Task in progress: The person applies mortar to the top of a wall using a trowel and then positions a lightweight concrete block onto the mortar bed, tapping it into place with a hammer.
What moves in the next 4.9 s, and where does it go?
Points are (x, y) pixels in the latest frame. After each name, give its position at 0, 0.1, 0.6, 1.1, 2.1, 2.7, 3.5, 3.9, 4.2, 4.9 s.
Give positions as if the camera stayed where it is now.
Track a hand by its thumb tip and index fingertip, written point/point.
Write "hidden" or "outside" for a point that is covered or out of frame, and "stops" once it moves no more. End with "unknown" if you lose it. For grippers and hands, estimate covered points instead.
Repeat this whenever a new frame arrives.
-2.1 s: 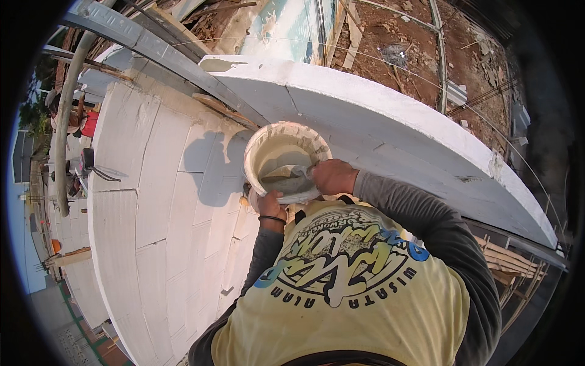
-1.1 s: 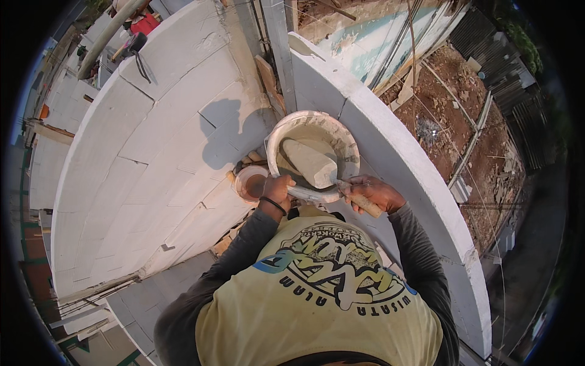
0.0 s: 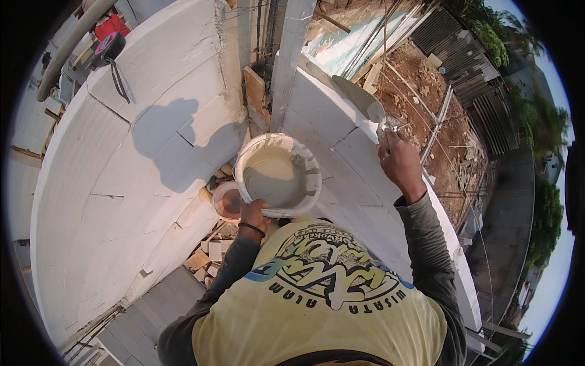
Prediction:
white mortar bucket: (278, 175) (277, 175) (287, 179) (301, 184) (301, 175) (294, 179) (281, 183) (279, 192) (277, 196) (292, 182)
trowel with wooden handle: (375, 113) (378, 110) (366, 104) (397, 143) (364, 167) (362, 104) (366, 99) (357, 87) (359, 79) (327, 187)
left hand: (264, 202)/(260, 188) (263, 203)/(259, 186) (274, 207)/(270, 190) (285, 210)/(283, 196) (283, 204)/(284, 191) (279, 206)/(278, 192) (266, 213)/(261, 193) (263, 222)/(257, 204) (260, 226)/(255, 209) (275, 211)/(269, 194)
right hand: (383, 145)/(388, 130) (384, 147)/(389, 132) (382, 134)/(377, 111) (406, 175)/(408, 154) (390, 187)/(380, 184) (375, 133)/(378, 122) (376, 119)/(376, 118) (376, 92)/(374, 104) (376, 90)/(372, 96) (340, 202)/(337, 194)

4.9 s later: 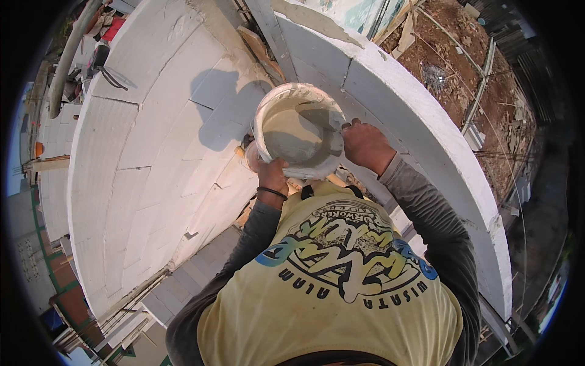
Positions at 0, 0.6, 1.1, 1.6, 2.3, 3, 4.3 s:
white mortar bucket: (300, 130) (300, 116) (287, 118) (270, 135) (289, 137) (287, 140) (299, 137)
trowel with wooden handle: (335, 133) (346, 115) (313, 2) (320, 3) (370, 41) (334, 18) (359, 128)
left hand: (283, 161)/(278, 144) (279, 152)/(279, 133) (267, 153)/(267, 136) (252, 170)/(252, 154) (269, 173)/(269, 156) (269, 172)/(269, 159) (280, 165)/(278, 147)
right hand: (350, 149)/(348, 140) (381, 131)/(371, 131) (330, 17)/(333, 17) (334, 6)/(341, 17) (398, 46)/(398, 57) (344, 18)/(354, 32) (387, 155)/(385, 140)

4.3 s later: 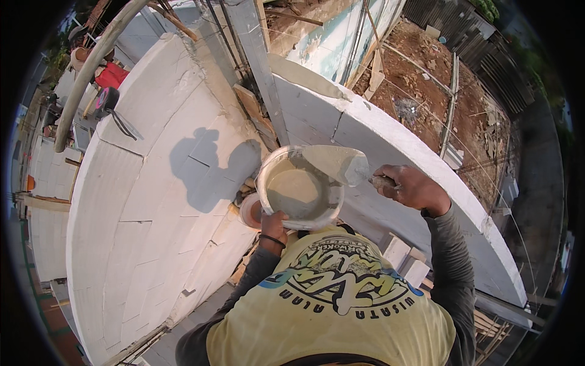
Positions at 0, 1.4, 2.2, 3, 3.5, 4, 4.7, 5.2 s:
white mortar bucket: (299, 188) (306, 179) (299, 178) (301, 181) (300, 183) (306, 190) (330, 195) (323, 189)
trowel with wooden handle: (356, 171) (361, 130) (339, 90) (362, 89) (354, 92) (337, 191) (389, 170) (406, 130)
left hand: (284, 215)/(280, 198) (292, 213)/(287, 195) (285, 206)/(282, 192) (285, 210)/(282, 193) (285, 210)/(280, 195) (295, 219)/(286, 203) (316, 228)/(309, 209) (306, 217)/(304, 203)
right hand: (383, 190)/(379, 178) (389, 158)/(379, 150) (359, 109)/(364, 116) (379, 120)/(379, 104) (376, 131)/(373, 110) (355, 198)/(354, 189) (415, 190)/(404, 186) (418, 164)/(420, 144)

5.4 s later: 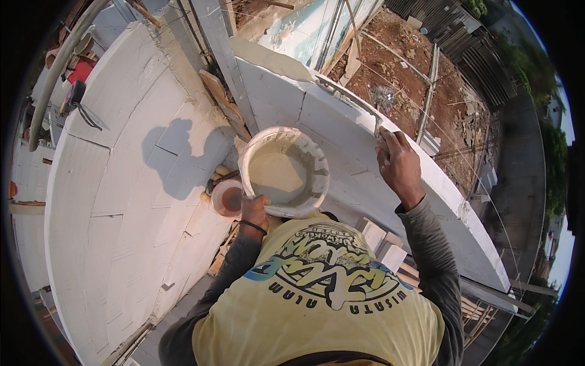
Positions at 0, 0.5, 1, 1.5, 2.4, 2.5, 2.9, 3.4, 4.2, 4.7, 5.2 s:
white mortar bucket: (284, 172) (282, 164) (281, 160) (293, 164) (290, 174) (288, 174) (277, 173) (273, 167) (289, 171) (292, 172) (304, 187)
trowel with wooden handle: (370, 112) (335, 156) (326, 175) (392, 126) (380, 131) (383, 141) (329, 126) (370, 146) (369, 149) (398, 184) (349, 202)
left hand: (266, 199)/(265, 184) (264, 193)/(262, 176) (263, 192)/(259, 173) (270, 196)/(267, 175) (269, 202)/(264, 183) (267, 202)/(262, 183) (257, 199)/(252, 179) (249, 192)/(250, 175) (266, 197)/(264, 177) (273, 198)/(271, 177) (287, 217)/(282, 201)
right hand: (382, 152)/(384, 130) (355, 181)/(353, 165) (352, 185)/(346, 189) (404, 163)/(406, 143) (405, 149)/(394, 154) (402, 160)/(389, 164) (336, 142)/(325, 149) (378, 167)/(370, 174) (376, 169)/(369, 167) (403, 215)/(396, 205) (358, 217)/(357, 213)

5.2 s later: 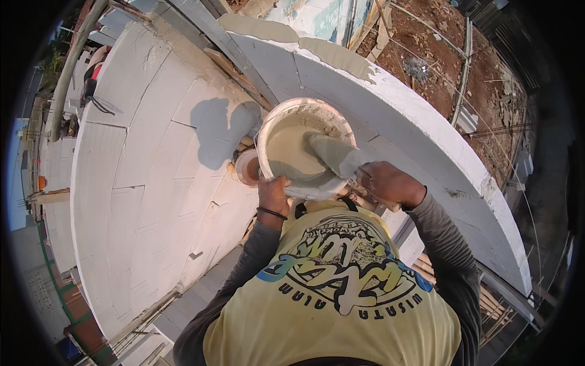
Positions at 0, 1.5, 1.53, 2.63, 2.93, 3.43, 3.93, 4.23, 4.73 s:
white mortar bucket: (305, 148) (297, 125) (297, 126) (299, 135) (302, 133) (297, 136) (316, 157) (333, 170) (343, 171)
trowel with wooden handle: (351, 165) (395, 105) (391, 105) (378, 140) (355, 183) (317, 145) (338, 163) (352, 177) (380, 180)
left hand: (286, 179)/(283, 163) (267, 146)/(273, 132) (267, 146)/(273, 132) (267, 150)/(274, 139) (270, 148)/(277, 135) (263, 148)/(265, 147) (292, 184)/(289, 168) (314, 200)/(307, 183) (329, 201)/(322, 185)
right hand: (360, 181)/(361, 178) (399, 139)/(392, 141) (396, 133)/(386, 138) (372, 168)/(376, 162) (360, 224)/(363, 204) (312, 168)/(313, 168) (351, 183)/(351, 180) (366, 200)/(364, 196) (399, 200)/(391, 184)

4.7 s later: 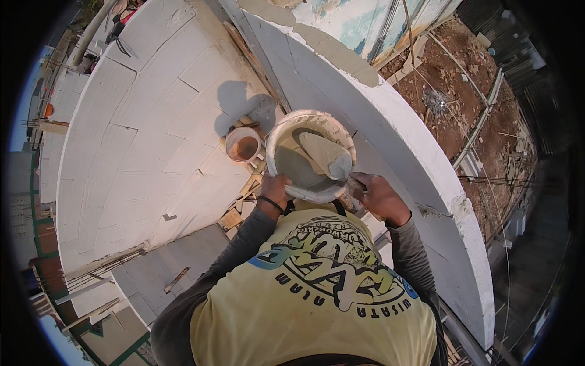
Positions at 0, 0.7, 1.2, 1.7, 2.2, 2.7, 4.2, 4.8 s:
white mortar bucket: (311, 156) (298, 131) (294, 127) (296, 126) (281, 130) (266, 133) (270, 126) (281, 128)
trowel with wooden handle: (340, 167) (395, 94) (375, 109) (353, 120) (323, 75) (304, 65) (304, 142) (333, 43)
left hand: (288, 180)/(287, 165) (272, 153)/(276, 142) (266, 145)/(272, 133) (267, 142)/(269, 136) (255, 148)/(258, 135) (244, 152)/(245, 139) (249, 149)/(249, 133) (259, 148)/(261, 137)
right hand: (355, 193)/(352, 175) (410, 146)/(410, 117) (386, 136)/(383, 134) (354, 148)/(356, 149) (312, 106)/(325, 97) (294, 94)/(306, 86) (308, 155)/(315, 149) (344, 71)/(351, 61)

